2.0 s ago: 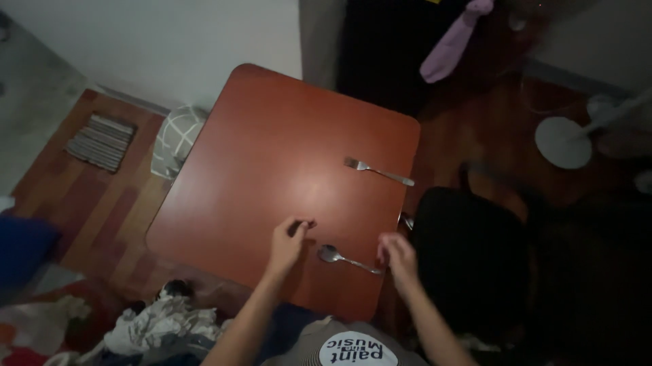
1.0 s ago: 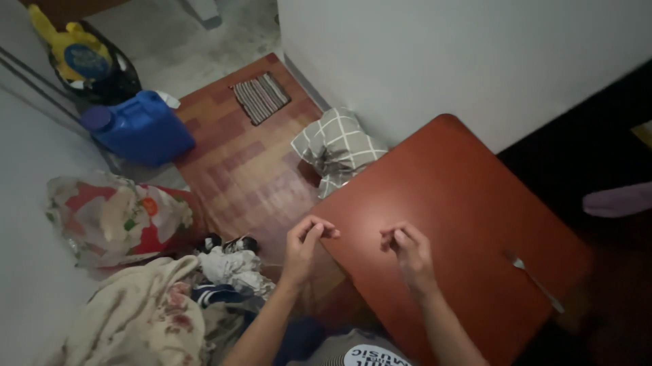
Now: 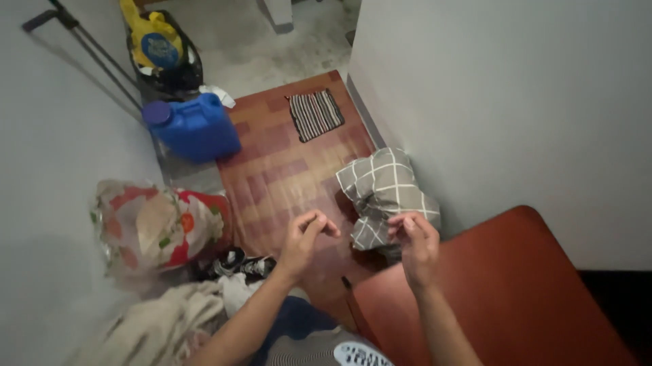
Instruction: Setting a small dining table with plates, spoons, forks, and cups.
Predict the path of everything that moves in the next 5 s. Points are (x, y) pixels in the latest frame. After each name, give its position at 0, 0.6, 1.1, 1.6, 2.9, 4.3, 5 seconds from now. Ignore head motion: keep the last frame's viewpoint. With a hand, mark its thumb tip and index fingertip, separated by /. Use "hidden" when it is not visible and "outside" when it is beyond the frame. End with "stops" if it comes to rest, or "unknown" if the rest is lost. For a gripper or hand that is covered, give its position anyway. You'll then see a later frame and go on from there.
left hand: (323, 217)/(332, 230) (198, 163)/(213, 170) (175, 61)/(188, 69) outside outside outside outside
right hand: (409, 220)/(393, 222) (285, 139)/(275, 146) (252, 35)/(245, 44) outside outside outside outside

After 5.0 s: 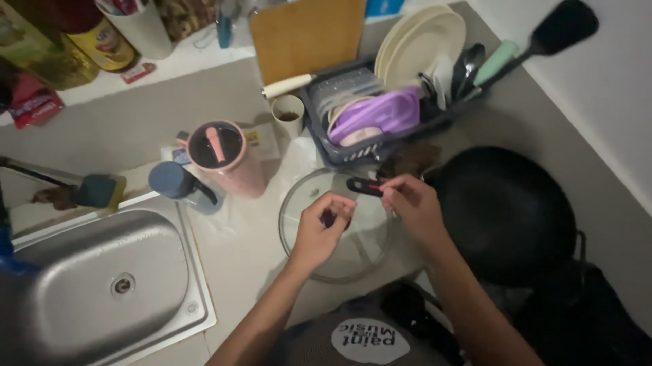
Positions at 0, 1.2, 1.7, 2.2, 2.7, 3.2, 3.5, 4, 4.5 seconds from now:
metal spoon: (468, 69) (468, 69) (430, 15) (428, 14) (430, 14) outside (435, 3) (265, 176) outside
left hand: (349, 209)/(352, 209) (401, 108)/(404, 79) (398, 118)/(403, 97) (399, 109)/(403, 98) (394, 109)/(400, 101) (386, 119)/(390, 110) (366, 141)/(368, 133) (253, 234)/(257, 224) outside
right hand: (388, 191)/(384, 191) (428, 58)/(430, 53) (425, 54)/(431, 54) (428, 50)/(432, 51) (426, 49)/(431, 50) (436, 28)/(439, 27) (436, 44)/(443, 41) (299, 186)/(297, 189) (140, 320)/(133, 319)

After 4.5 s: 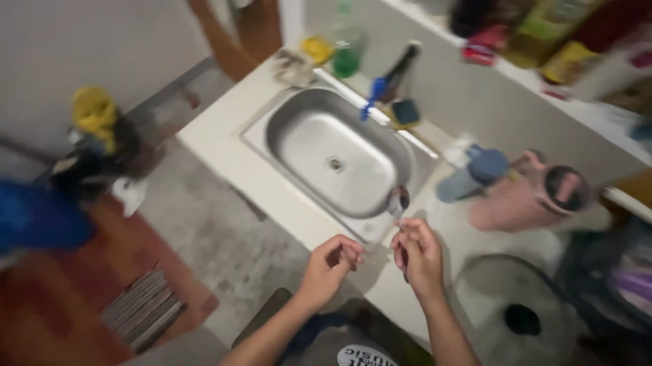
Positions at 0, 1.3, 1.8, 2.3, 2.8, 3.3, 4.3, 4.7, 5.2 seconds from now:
metal spoon: (400, 221) (10, 182) outside outside outside outside outside outside outside
left hand: (350, 254)/(359, 251) outside outside outside outside outside outside outside outside
right hand: (404, 233)/(400, 225) (16, 184)/(18, 183) outside outside outside outside outside outside outside

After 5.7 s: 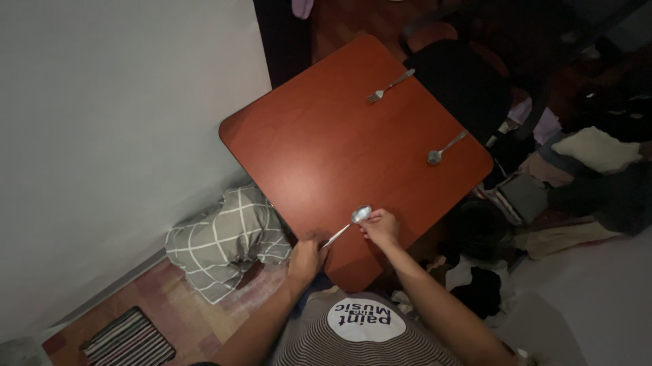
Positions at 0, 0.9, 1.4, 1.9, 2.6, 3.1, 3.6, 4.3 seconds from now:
metal spoon: (348, 225) (334, 219) (334, 219) (334, 219) (334, 219) hidden hidden hidden
left hand: (327, 247)/(328, 237) (315, 243)/(316, 234) (288, 247)/(286, 242) (191, 301)/(206, 295) outside outside outside outside
right hand: (360, 221)/(367, 219) (354, 225)/(362, 215) (347, 228)/(350, 222) (281, 224)/(272, 230) outside outside outside outside

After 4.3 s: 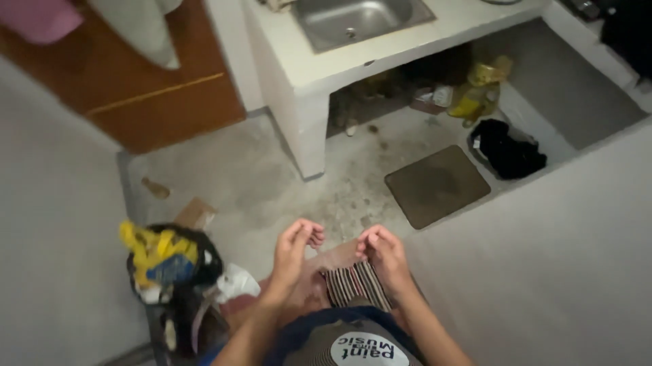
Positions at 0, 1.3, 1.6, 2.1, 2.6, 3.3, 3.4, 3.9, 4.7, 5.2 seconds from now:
left hand: (308, 226)/(321, 231) (424, 3)/(426, 11) outside outside outside outside outside outside outside outside
right hand: (374, 237)/(363, 241) (449, 9)/(446, 11) outside outside outside outside outside outside outside outside

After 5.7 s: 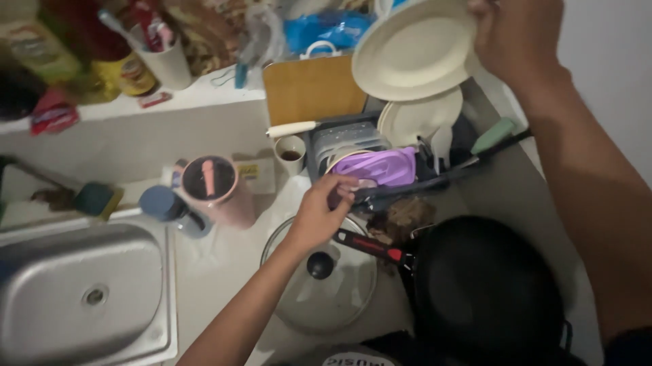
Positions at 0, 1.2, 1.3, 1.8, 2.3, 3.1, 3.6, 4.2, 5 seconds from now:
cream round plate: (419, 50) (187, 335) (162, 359) outside outside outside outside hidden hidden
left hand: (349, 196)/(353, 183) outside outside outside outside outside unknown
right hand: (486, 10)/(479, 8) (227, 293)/(230, 294) (198, 322)/(199, 321) outside outside outside unknown

